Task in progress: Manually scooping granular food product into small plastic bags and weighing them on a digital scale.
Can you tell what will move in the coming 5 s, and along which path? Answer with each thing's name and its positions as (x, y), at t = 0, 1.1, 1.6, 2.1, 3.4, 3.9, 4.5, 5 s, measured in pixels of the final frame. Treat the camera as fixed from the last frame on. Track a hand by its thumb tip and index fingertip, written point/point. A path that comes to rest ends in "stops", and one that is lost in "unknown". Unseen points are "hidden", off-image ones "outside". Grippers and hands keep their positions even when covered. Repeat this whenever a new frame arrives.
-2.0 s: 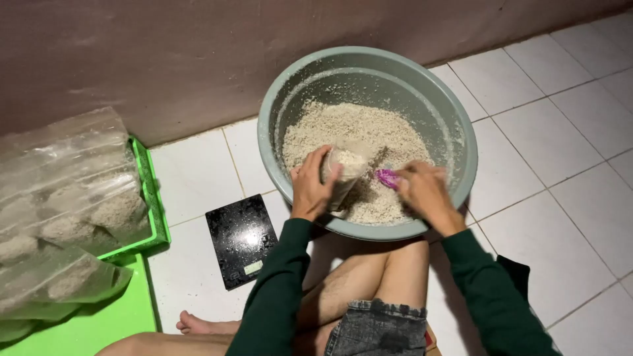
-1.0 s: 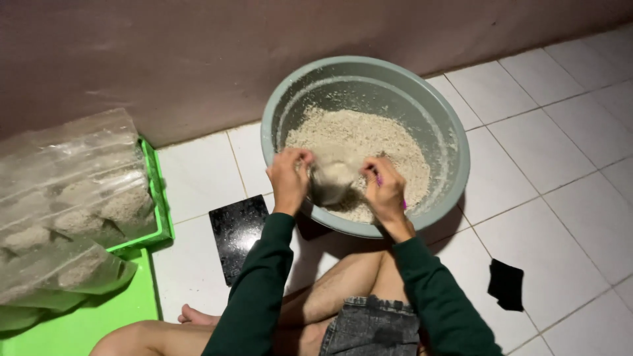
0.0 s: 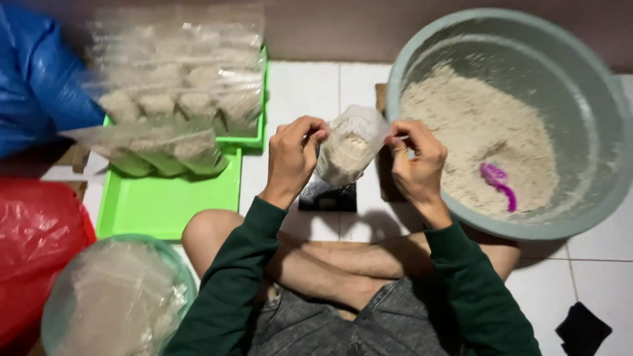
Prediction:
small clear zip bag of granules: (349, 148) (334, 162) (340, 169) (340, 170) (340, 170) (334, 159) (338, 156) (466, 134)
left hand: (329, 131)/(326, 135) (308, 174)/(312, 152) (307, 181)/(312, 172) (294, 183)/(299, 176) (302, 185)/(302, 177) (333, 172)/(320, 138) (326, 136)/(324, 135) (453, 101)/(446, 98)
right hand: (386, 131)/(389, 136) (359, 172)/(358, 164) (354, 183)/(352, 168) (357, 182)/(355, 171) (355, 182)/(353, 174) (353, 166)/(354, 151) (360, 160)/(365, 161) (503, 145)/(512, 153)

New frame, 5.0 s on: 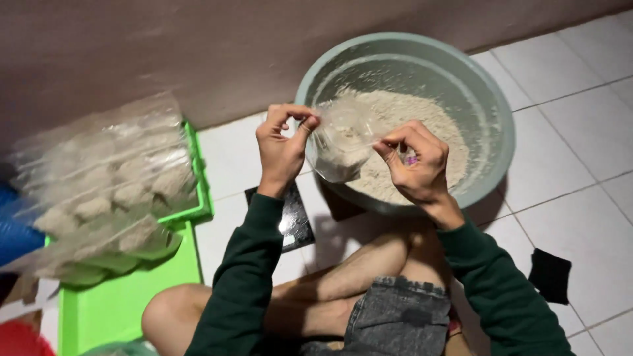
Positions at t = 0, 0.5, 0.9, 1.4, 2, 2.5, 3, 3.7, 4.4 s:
small clear zip bag of granules: (342, 141) (361, 155) (365, 145) (363, 146) (363, 145) (363, 143) (365, 148) (366, 145) (372, 143)
purple plastic scoop: (409, 160) (409, 160) (425, 161) (431, 155) (431, 159) (441, 141) (416, 121) (413, 115) (428, 156)
left hand: (322, 118)/(315, 118) (344, 137)/(344, 134) (376, 160)/(348, 114) (376, 163)/(340, 115) (377, 164)/(343, 122) (376, 164)/(342, 124) (380, 164)/(343, 123) (379, 166)/(341, 124) (385, 165)/(349, 123)
right hand: (372, 141)/(384, 145) (381, 164)/(386, 162) (429, 155)/(433, 162) (448, 150)/(446, 144) (445, 158)/(450, 169) (466, 145)/(461, 154) (443, 127)/(432, 125) (449, 133)/(447, 125) (426, 157)/(423, 151)

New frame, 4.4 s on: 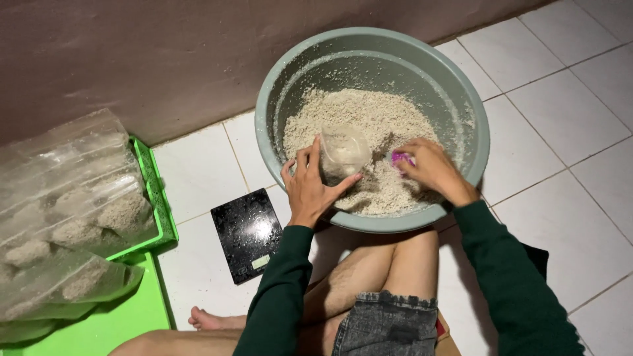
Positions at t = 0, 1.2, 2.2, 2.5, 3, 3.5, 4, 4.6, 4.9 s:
small clear zip bag of granules: (344, 155) (265, 152) (235, 227) (247, 224) (262, 218) (266, 219) (266, 218) (254, 216) (246, 214)
left hand: (359, 178)/(318, 136) (239, 146)/(232, 145) (223, 242)/(213, 228) (232, 259)/(228, 235) (225, 243)/(227, 229) (225, 250)/(227, 232) (231, 255)/(226, 227) (245, 261)/(234, 215) (236, 227)/(224, 218)
right hand: (401, 163)/(397, 156) (300, 124)/(311, 131) (259, 208)/(256, 210) (267, 237)/(264, 219) (285, 226)/(279, 219) (283, 225)/(284, 221) (283, 225)/(283, 222) (270, 211)/(264, 205) (268, 205)/(265, 200)

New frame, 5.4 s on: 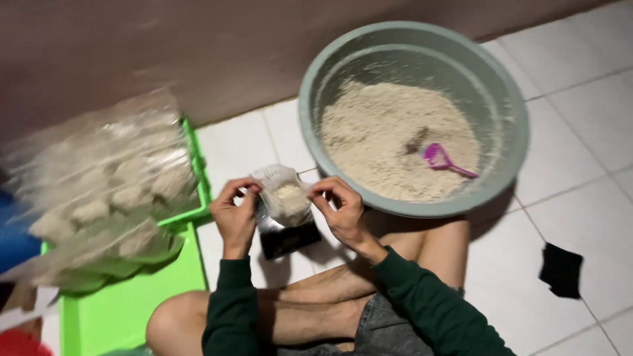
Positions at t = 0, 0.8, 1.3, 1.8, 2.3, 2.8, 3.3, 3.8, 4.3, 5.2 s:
small clear zip bag of granules: (284, 198) (377, 153) (376, 148) (379, 146) (379, 148) (381, 146) (383, 142) (380, 149) (385, 144) (371, 159)
purple plastic scoop: (447, 162) (447, 162) (446, 156) (440, 155) (445, 144) (444, 151) (455, 118) (420, 135) (453, 148) (451, 143)
left hand: (261, 184)/(259, 186) (358, 139)/(356, 135) (352, 133)/(353, 124) (354, 135)/(356, 128) (353, 137)/(355, 127) (355, 138)/(358, 124) (356, 149)/(360, 122) (357, 147)/(359, 124) (354, 157)/(364, 124) (347, 138)/(348, 139)
right hand: (310, 194)/(310, 192) (423, 160)/(421, 156) (454, 159)/(463, 155) (445, 164)/(454, 157) (456, 141)/(467, 149) (467, 152)/(468, 162) (490, 129)/(485, 130) (443, 148)/(446, 140) (471, 150)/(477, 149) (390, 155)/(393, 156)

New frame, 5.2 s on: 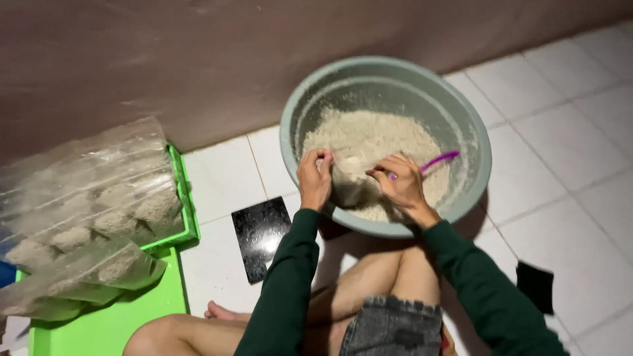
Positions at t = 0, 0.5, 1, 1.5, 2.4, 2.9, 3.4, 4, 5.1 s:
small clear zip bag of granules: (352, 176) (293, 154) (249, 216) (260, 216) (279, 218) (277, 216) (276, 215) (264, 210) (262, 216)
left hand: (329, 157)/(330, 157) (265, 146)/(264, 149) (228, 218)/(229, 218) (244, 227)/(241, 219) (242, 239)/(245, 225) (233, 228)/(236, 219) (248, 245)/(246, 228) (266, 226)/(246, 190) (261, 215)/(257, 208)
right hand: (369, 172)/(372, 172) (320, 143)/(331, 149) (266, 205)/(269, 206) (282, 206)/(279, 206) (302, 224)/(293, 216) (305, 222)/(292, 217) (302, 221)/(292, 216) (276, 232)/(275, 194) (265, 209)/(271, 206)

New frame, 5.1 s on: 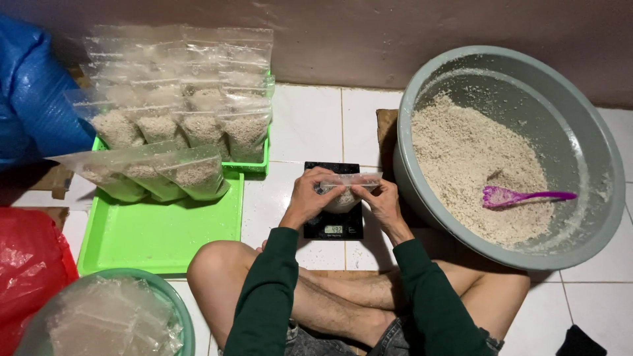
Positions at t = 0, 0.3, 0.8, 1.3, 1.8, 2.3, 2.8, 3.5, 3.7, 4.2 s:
right hand: (350, 187)/(354, 186) (350, 185)/(355, 184) (348, 187)/(350, 184) (344, 187)/(346, 181) (333, 189)/(341, 181) (343, 185)/(349, 180) (349, 182)/(354, 178) (359, 184)/(361, 181) (355, 185)/(360, 182) (348, 185)/(350, 180)

